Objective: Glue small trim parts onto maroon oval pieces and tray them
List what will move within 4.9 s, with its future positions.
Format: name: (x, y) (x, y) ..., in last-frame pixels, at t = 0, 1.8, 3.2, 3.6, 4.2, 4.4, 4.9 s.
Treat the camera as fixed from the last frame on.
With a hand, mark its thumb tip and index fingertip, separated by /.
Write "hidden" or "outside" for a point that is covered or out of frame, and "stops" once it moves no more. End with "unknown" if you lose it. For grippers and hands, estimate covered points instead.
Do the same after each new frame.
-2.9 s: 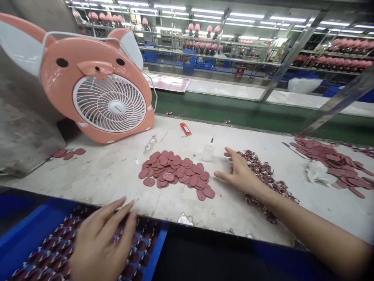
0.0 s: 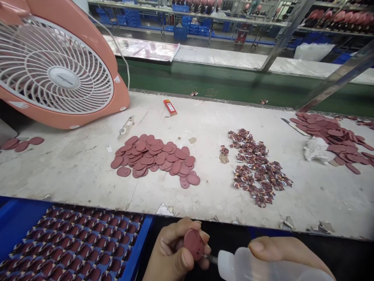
maroon oval piece: hidden hidden hidden hidden (205, 270) (207, 272) (205, 259)
small maroon and white trim part: (195, 94) (195, 94) (239, 88) (248, 180) (215, 248) (214, 249) (212, 244)

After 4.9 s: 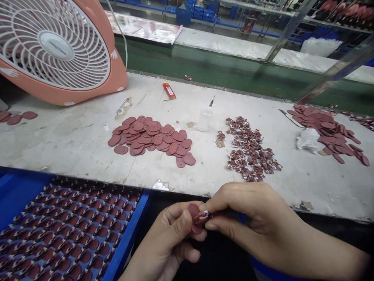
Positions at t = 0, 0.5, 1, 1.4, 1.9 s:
small maroon and white trim part: (202, 217) (201, 218) (202, 225) (202, 227) (198, 223)
right hand: (211, 221)/(204, 225) (209, 219)/(201, 221) (210, 225)/(204, 229) (209, 229)/(203, 235) (207, 226)/(200, 231)

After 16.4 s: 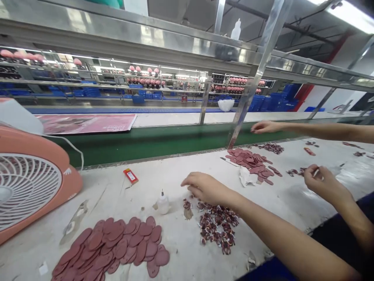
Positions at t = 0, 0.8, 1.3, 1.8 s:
small maroon and white trim part: (187, 205) outside outside outside
right hand: (181, 194)/(180, 188) outside outside outside

